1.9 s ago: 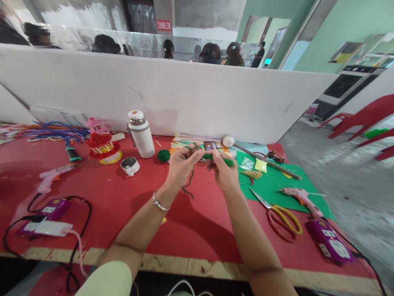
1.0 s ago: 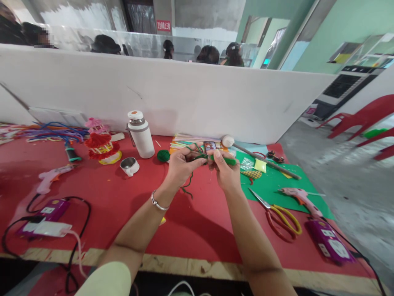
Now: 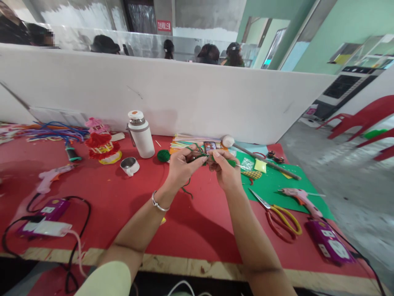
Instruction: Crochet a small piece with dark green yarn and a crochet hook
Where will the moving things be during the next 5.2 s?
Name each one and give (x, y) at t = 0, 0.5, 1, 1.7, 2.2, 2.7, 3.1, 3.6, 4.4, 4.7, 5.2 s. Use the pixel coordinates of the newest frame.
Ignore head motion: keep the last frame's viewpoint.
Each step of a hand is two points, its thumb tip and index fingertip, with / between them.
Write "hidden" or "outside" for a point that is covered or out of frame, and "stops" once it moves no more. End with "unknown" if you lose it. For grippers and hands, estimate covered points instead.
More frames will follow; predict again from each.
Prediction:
green-handled crochet hook: (227, 161) (222, 166) (220, 169) (220, 169) (221, 165) (222, 166) (223, 165) (216, 173) (224, 168) (226, 170) (228, 165)
small dark green yarn crochet piece: (204, 157) (203, 155) (202, 154) (200, 154) (199, 153) (199, 154) (200, 155) (201, 155) (197, 158) (195, 159) (198, 161)
left hand: (208, 159)/(203, 154) (204, 153)/(200, 153) (201, 151)/(197, 150) (202, 151)/(195, 149) (199, 150)/(193, 145) (199, 151)/(193, 145) (202, 153)/(197, 147) (202, 153)/(197, 149) (197, 156)/(195, 148) (194, 158)/(194, 151) (201, 160)/(201, 154)
right hand: (214, 152)/(209, 153) (210, 155)/(205, 153) (210, 157)/(205, 155) (213, 157)/(205, 155) (213, 158)/(207, 154) (212, 160)/(206, 155) (215, 159)/(207, 156) (204, 167)/(203, 159) (215, 167)/(206, 168) (216, 168)/(209, 173) (224, 157)/(211, 165)

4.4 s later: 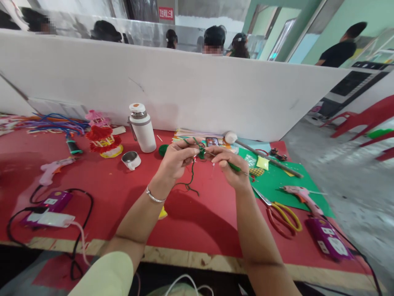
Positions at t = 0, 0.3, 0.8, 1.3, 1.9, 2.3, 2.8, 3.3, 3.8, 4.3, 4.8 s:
green-handled crochet hook: (229, 164) (231, 166) (233, 161) (223, 162) (220, 162) (222, 164) (227, 159) (228, 162) (232, 164) (229, 163) (228, 165)
left hand: (201, 151)/(199, 142) (198, 153)/(198, 145) (206, 155)/(205, 149) (205, 150)/(202, 147) (205, 147)/(197, 150) (204, 147)/(196, 147) (203, 147)/(198, 145) (201, 149)/(196, 147) (204, 151)/(200, 147) (204, 150)/(199, 147) (203, 150)/(196, 148)
right hand: (220, 163)/(210, 163) (221, 164)/(213, 169) (230, 153)/(215, 161) (207, 157)/(204, 154) (204, 156)/(204, 151) (208, 156)/(209, 153) (212, 155)/(212, 151) (212, 160)/(212, 154) (213, 162)/(211, 158) stops

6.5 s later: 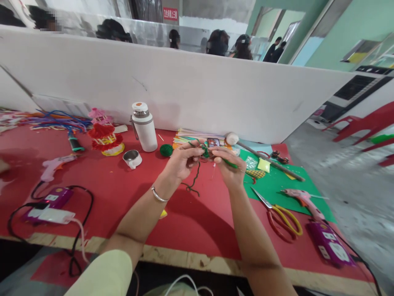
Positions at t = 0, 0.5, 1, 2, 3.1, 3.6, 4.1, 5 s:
green-handled crochet hook: (227, 162) (231, 164) (233, 166) (233, 166) (237, 169) (235, 170) (242, 170) (239, 164)
small dark green yarn crochet piece: (205, 152) (205, 153) (202, 155) (205, 155) (203, 162) (202, 160) (203, 166) (206, 162)
left hand: (206, 152)/(203, 143) (206, 152)/(204, 144) (202, 153)/(201, 149) (205, 152)/(203, 147) (204, 160)/(206, 155) (203, 157)/(203, 152) (204, 165)/(206, 160) (210, 162)/(207, 156)
right hand: (213, 158)/(212, 154) (215, 161)/(213, 156) (215, 164)/(213, 159) (215, 163)/(213, 159) (222, 170)/(214, 167) (220, 171)/(212, 167) (234, 169)/(220, 170) (232, 163)/(221, 164)

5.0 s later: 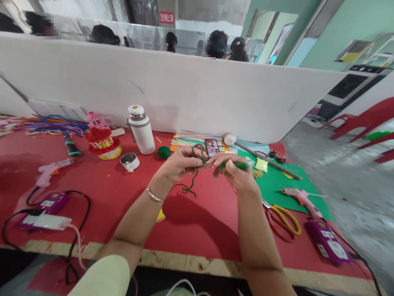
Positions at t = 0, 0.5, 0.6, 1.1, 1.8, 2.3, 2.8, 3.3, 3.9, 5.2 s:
green-handled crochet hook: (234, 165) (232, 162) (230, 161) (231, 160) (227, 164) (230, 161) (222, 160) (223, 158) (221, 150) (228, 158)
small dark green yarn crochet piece: (201, 164) (202, 159) (202, 159) (202, 157) (205, 157) (207, 155) (205, 153) (206, 152) (204, 153) (209, 156)
left hand: (206, 163)/(203, 158) (206, 157)/(201, 153) (207, 157)/(202, 153) (206, 153)/(201, 155) (210, 155)/(207, 149) (211, 159)/(205, 145) (212, 157)/(204, 152) (208, 148)/(203, 148) (203, 148)/(194, 150) (209, 152)/(205, 152)
right hand: (227, 164)/(216, 166) (227, 157)/(215, 158) (225, 155)/(214, 156) (216, 155)/(213, 153) (209, 161)/(211, 159) (216, 154)/(213, 152) (207, 155)/(207, 150) (210, 153)/(209, 148) (212, 154)/(214, 151) (216, 152)/(212, 151)

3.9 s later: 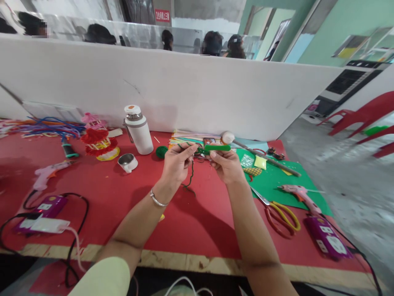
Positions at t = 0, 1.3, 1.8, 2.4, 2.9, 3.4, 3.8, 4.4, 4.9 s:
green-handled crochet hook: (218, 148) (225, 156) (225, 159) (227, 157) (226, 158) (227, 161) (226, 162) (224, 156) (225, 158)
left hand: (200, 147)/(191, 149) (206, 151)/(202, 151) (205, 149)/(200, 149) (203, 149)/(199, 147) (202, 156)/(197, 150) (201, 148)/(201, 148) (201, 147)/(202, 149) (202, 159)/(200, 156) (203, 159)/(200, 155)
right hand: (209, 153)/(211, 149) (213, 150)/(209, 150) (212, 149)/(206, 158) (220, 147)/(211, 151) (220, 149)/(212, 152) (216, 149)/(208, 156) (217, 147)/(209, 153) (218, 147)/(211, 155) (218, 149)/(212, 156)

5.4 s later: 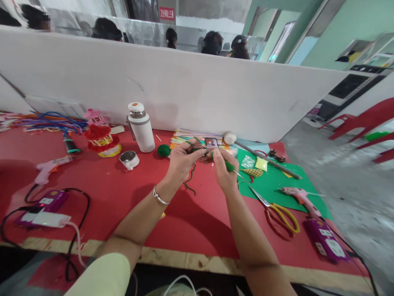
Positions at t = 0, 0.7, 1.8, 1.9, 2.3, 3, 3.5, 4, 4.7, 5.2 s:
green-handled crochet hook: (223, 163) (221, 163) (231, 167) (236, 167) (226, 163) (235, 158) (236, 158) (234, 158) (234, 159) (230, 159)
small dark green yarn crochet piece: (206, 154) (203, 152) (197, 164) (195, 164) (202, 159) (202, 155) (205, 155) stops
left hand: (211, 150)/(202, 148) (205, 150)/(200, 145) (200, 159)/(203, 152) (198, 159)/(199, 154) (206, 157)/(203, 152) (203, 150)/(199, 150) (206, 150)/(201, 151) stops
right hand: (216, 151)/(206, 156) (212, 157)/(203, 158) (217, 168)/(212, 161) (220, 164)/(214, 161) (213, 157)/(206, 157) (226, 148)/(220, 152) (226, 148)/(220, 152) (225, 148)/(218, 151) (224, 148)/(218, 151) (220, 151)/(211, 152)

